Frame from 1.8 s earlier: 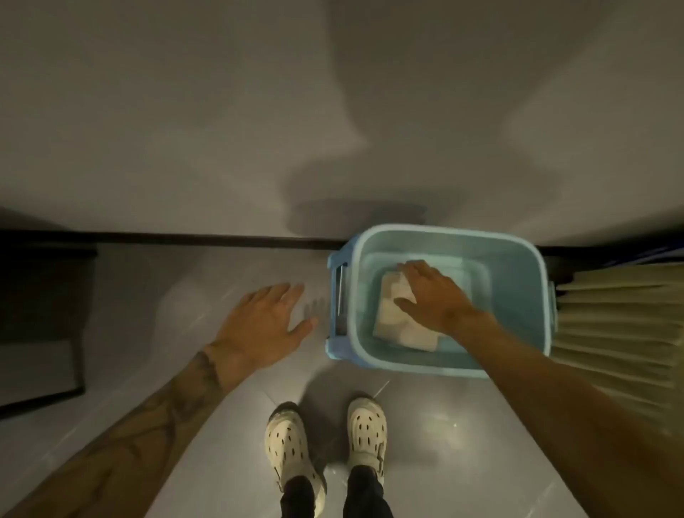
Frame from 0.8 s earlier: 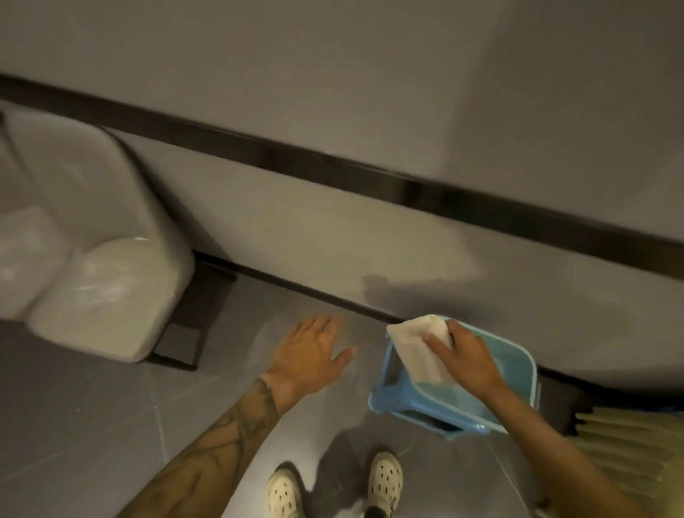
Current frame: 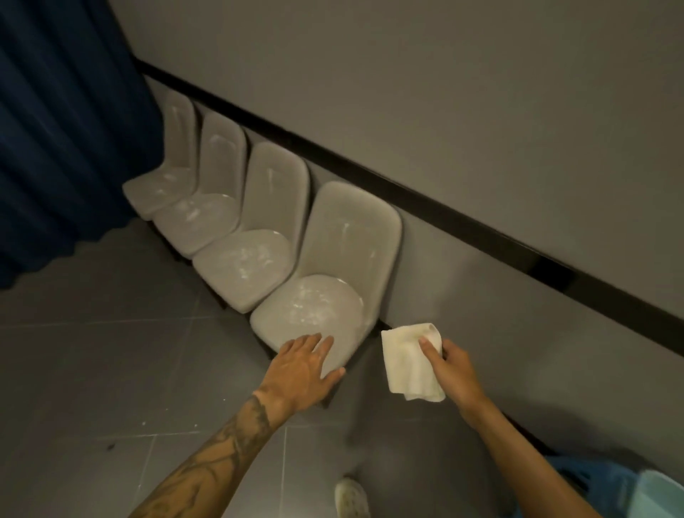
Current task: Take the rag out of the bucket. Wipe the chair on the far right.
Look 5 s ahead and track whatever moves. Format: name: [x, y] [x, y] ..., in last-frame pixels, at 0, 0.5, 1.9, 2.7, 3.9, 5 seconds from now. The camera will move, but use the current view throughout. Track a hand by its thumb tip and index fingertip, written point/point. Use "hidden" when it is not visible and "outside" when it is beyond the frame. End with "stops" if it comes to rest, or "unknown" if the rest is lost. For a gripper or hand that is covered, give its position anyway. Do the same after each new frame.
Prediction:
white folded rag: [414, 362] [332, 302] [338, 324] [348, 311] [348, 305] [331, 289]
left hand: [342, 364]/[330, 329] [280, 306]/[277, 288] [279, 315]/[277, 302] stops
right hand: [421, 338]/[420, 345] [342, 288]/[339, 300] [329, 316]/[339, 306] [340, 307]/[352, 300] [343, 302]/[348, 301] [326, 286]/[332, 287]

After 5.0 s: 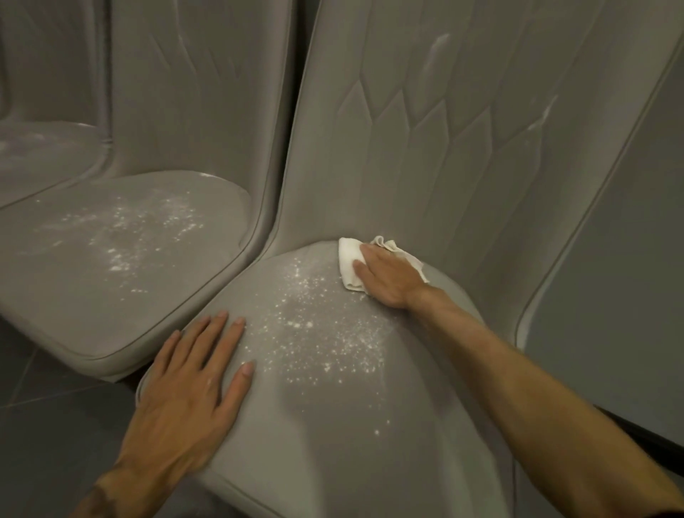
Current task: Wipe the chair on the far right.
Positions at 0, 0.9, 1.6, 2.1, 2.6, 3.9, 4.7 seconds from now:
white folded rag: [377, 265] [386, 265] [342, 262] [400, 274] [398, 284] [356, 467] [415, 495]
right hand: [362, 259]/[371, 264] [375, 261]/[380, 262] [329, 262]/[338, 259] [388, 273]/[386, 262] [372, 285]/[381, 267] [329, 483]/[335, 409] outside/[394, 437]

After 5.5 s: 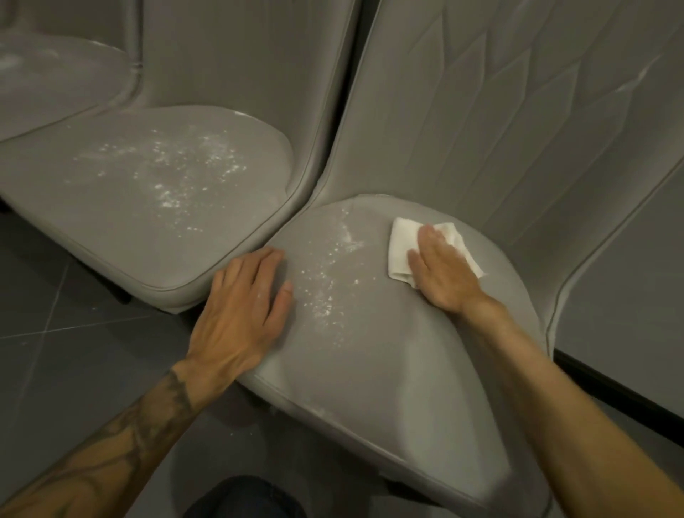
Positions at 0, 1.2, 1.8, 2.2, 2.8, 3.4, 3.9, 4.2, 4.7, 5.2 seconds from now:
white folded rag: [431, 252] [416, 221] [358, 216] [325, 254] [295, 303] [274, 353] [315, 381] [332, 399] [540, 504] [537, 501]
left hand: [287, 285]/[277, 259] [287, 286]/[277, 261] [288, 286]/[278, 260] [277, 282]/[274, 260] [242, 266]/[255, 253] [223, 292]/[243, 273] [255, 308]/[257, 276] [261, 311]/[257, 275] stops
right hand: [416, 251]/[428, 229] [409, 215]/[420, 216] [343, 213]/[351, 215] [319, 251]/[315, 229] [276, 299]/[267, 263] [233, 374]/[233, 314] [281, 400]/[277, 339] [300, 415]/[293, 356] outside/[507, 457] [505, 498]/[504, 432]

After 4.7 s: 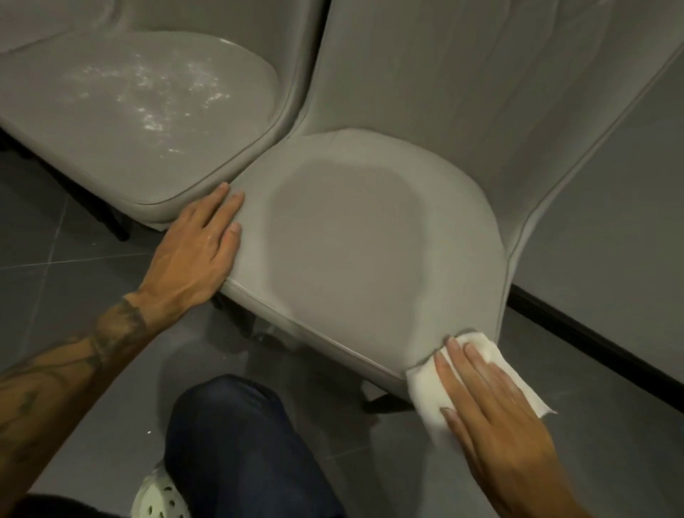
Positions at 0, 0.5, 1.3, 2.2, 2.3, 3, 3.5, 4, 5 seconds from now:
white folded rag: [472, 389] [468, 383] [511, 173] [566, 62] [579, 52] outside outside outside outside
left hand: [236, 225]/[235, 195] [236, 226]/[232, 195] [310, 151]/[311, 124] outside outside outside outside outside outside
right hand: [455, 401]/[451, 354] [442, 381]/[450, 333] [498, 168]/[521, 136] [520, 63]/[574, 6] [534, 57]/outside outside outside outside outside

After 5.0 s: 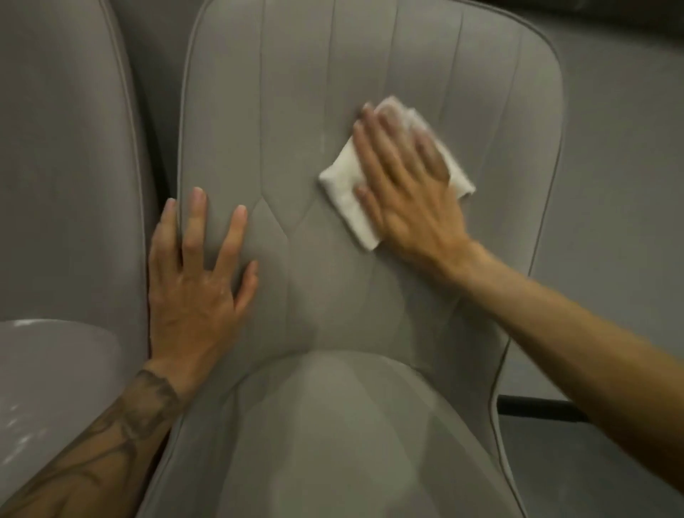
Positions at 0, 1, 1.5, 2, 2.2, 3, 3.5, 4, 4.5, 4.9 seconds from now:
white folded rag: [393, 174] [323, 74] [264, 56] [248, 110] [288, 263] [296, 265] [341, 283] [417, 345] [439, 363] [398, 343]
left hand: [244, 257]/[227, 207] [238, 255]/[229, 206] [234, 253]/[205, 203] [230, 252]/[199, 210] [231, 254]/[193, 211] [221, 280]/[202, 234] stops
right hand: [363, 181]/[368, 123] [296, 57]/outside [225, 31]/outside [217, 111]/[226, 46] [264, 266]/[265, 219] [277, 266]/[285, 222] [326, 291]/[323, 251] [411, 357]/[375, 330] [427, 374]/[393, 344] [376, 368]/[351, 334]

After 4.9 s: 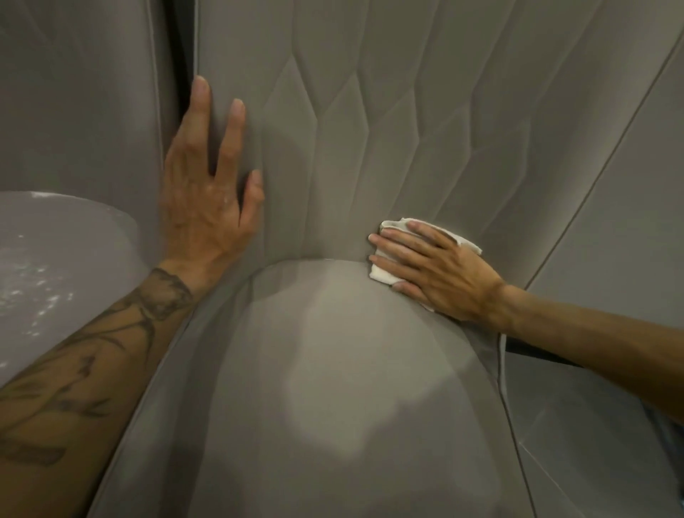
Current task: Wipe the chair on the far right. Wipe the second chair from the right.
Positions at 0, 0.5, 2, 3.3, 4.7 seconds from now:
white folded rag: [420, 260] [408, 267] [215, 336] [55, 342] [79, 302]
left hand: [247, 165]/[223, 101] [248, 165]/[224, 101] outside outside outside
right hand: [393, 281]/[372, 245] [375, 289]/[357, 258] [223, 329]/[196, 307] outside/[16, 278] [22, 286]/[58, 247]

